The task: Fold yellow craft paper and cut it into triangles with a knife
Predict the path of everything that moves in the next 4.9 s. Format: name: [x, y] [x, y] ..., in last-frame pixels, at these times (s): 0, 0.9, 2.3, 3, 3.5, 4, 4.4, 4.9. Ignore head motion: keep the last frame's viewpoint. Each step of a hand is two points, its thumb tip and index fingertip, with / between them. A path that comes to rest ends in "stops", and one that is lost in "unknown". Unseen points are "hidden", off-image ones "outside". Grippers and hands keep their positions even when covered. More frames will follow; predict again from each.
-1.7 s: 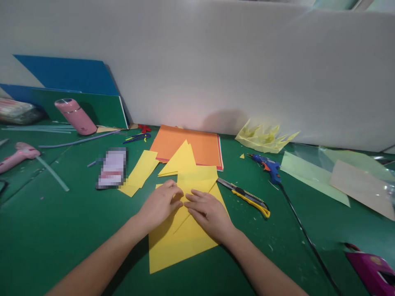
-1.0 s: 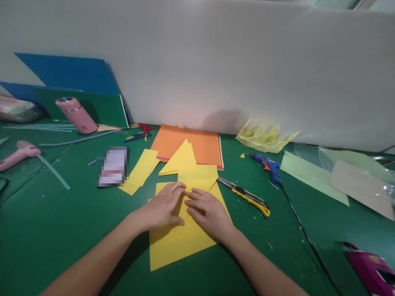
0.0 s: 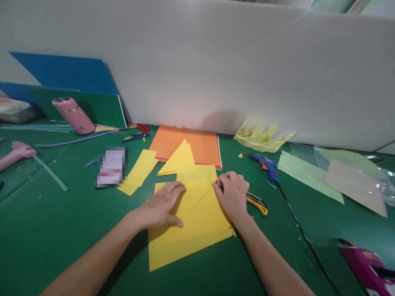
folded yellow paper sheet: [193, 191] [194, 191] [193, 203] [192, 202] [191, 201] [189, 190] stops
left hand: [183, 224]/[188, 193] [183, 224]/[189, 194] [165, 184]/[178, 177] [184, 192]/[190, 193] [184, 192]/[188, 196] [180, 189]/[182, 177] [181, 189]/[183, 178] [179, 192]/[187, 191]
right hand: [217, 181]/[219, 187] [214, 179]/[214, 169] [211, 199]/[213, 200] [215, 197]/[211, 205] [218, 203]/[213, 206] [209, 188]/[217, 196] [207, 187]/[211, 192] [206, 187]/[207, 180]

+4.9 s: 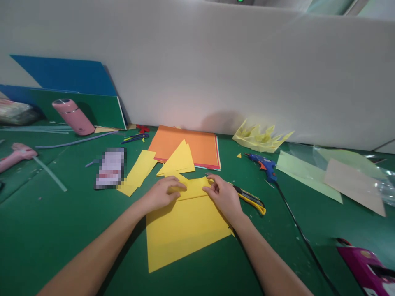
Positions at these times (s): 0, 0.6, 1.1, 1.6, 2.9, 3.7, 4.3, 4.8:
right hand: [204, 187]/[205, 180] [205, 187]/[205, 180] [205, 187]/[205, 180] [201, 194]/[193, 195] [186, 212]/[176, 201] [177, 221]/[166, 216] [205, 200]/[193, 190] [193, 207]/[188, 194]

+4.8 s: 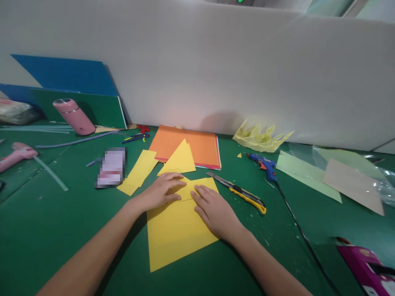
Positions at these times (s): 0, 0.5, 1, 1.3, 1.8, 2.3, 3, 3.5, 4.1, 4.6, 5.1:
yellow utility knife: [239, 192] [239, 192] [240, 191] [240, 193] [239, 193] [240, 194] [239, 191] [240, 193] [241, 192] [241, 198] [243, 199]
left hand: [181, 195]/[186, 186] [181, 197]/[186, 186] [181, 198]/[188, 181] [182, 201]/[186, 179] [182, 188]/[183, 193] [184, 189]/[189, 192] stops
right hand: [194, 206]/[189, 193] [213, 201]/[207, 196] [229, 189]/[226, 183] [230, 188]/[225, 182] [225, 192]/[215, 189] [225, 192]/[214, 189] [226, 190]/[213, 190] [226, 193]/[213, 192] [229, 192]/[216, 192] [228, 196]/[215, 196] [230, 198]/[218, 197]

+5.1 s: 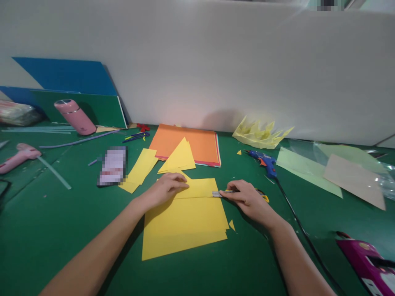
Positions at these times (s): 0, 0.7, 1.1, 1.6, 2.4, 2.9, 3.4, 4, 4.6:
yellow utility knife: [241, 195] [242, 197] [238, 197] [235, 200] [228, 202] [225, 203] [220, 204] [217, 204] [213, 203]
left hand: [184, 187]/[190, 189] [181, 190]/[190, 190] [182, 190]/[190, 188] [183, 189]/[190, 188] [180, 195]/[191, 189] [180, 195]/[190, 188] [180, 195]/[190, 188] [177, 186]/[190, 188] [176, 185]/[190, 189]
right hand: [229, 194]/[217, 193] [228, 196]/[215, 195] [225, 195]/[212, 193] [222, 198]/[211, 196] [216, 201]/[208, 199] [212, 201]/[203, 200] [208, 201]/[202, 201] [208, 201]/[201, 201] [202, 202]/[195, 200]

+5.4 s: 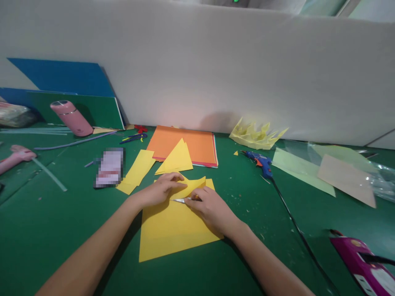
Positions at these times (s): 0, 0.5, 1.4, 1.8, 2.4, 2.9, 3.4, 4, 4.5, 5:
folded yellow paper sheet: [185, 191] [184, 190] [184, 192] [183, 193] [178, 185] [178, 185] [178, 185] [179, 185] [169, 158] [175, 158]
yellow utility knife: [202, 206] [194, 212] [237, 186] stops
yellow paper offcut strip: hidden hidden [191, 187] [188, 183] [141, 160] [144, 162] [148, 165] [146, 169] stops
left hand: [176, 187]/[188, 191] [173, 189]/[187, 190] [180, 195]/[189, 185] [180, 193]/[183, 189] [137, 169]/[142, 166] [150, 169]/[147, 166] [151, 169]/[146, 160] [173, 179]/[171, 168] [173, 169]/[168, 157] [176, 174]/[174, 160]
right hand: [191, 204]/[183, 201] [189, 213]/[181, 213] [207, 191]/[199, 179] [199, 198]/[198, 175] [199, 198]/[191, 192] [198, 198]/[190, 189] [198, 199]/[190, 188] [202, 198]/[192, 182] [204, 192]/[203, 175] [202, 195]/[202, 177]

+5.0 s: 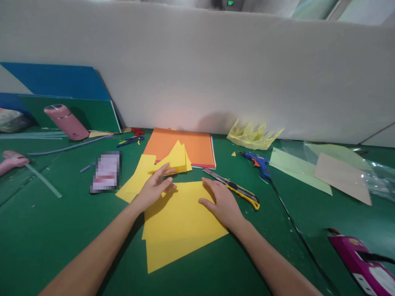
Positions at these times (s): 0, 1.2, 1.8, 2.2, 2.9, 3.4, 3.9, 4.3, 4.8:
large yellow paper sheet: [184, 220] [186, 220] [186, 214] [188, 216] [190, 213] [200, 209] [199, 211] [201, 214] [196, 233]
left hand: [174, 177]/[171, 163] [184, 200]/[185, 196] [170, 187]/[174, 185] [166, 191]/[172, 196] [185, 191]/[185, 197] [194, 200]/[192, 188] [195, 209]/[187, 184] [197, 222]/[191, 209] [196, 202]/[188, 181]
right hand: [200, 198]/[200, 180] [212, 188]/[210, 176] [215, 193]/[206, 194] [220, 210]/[201, 200] [214, 190]/[210, 175] [203, 205]/[198, 195] [203, 202]/[198, 195] [205, 198]/[203, 193] [194, 215]/[207, 223]

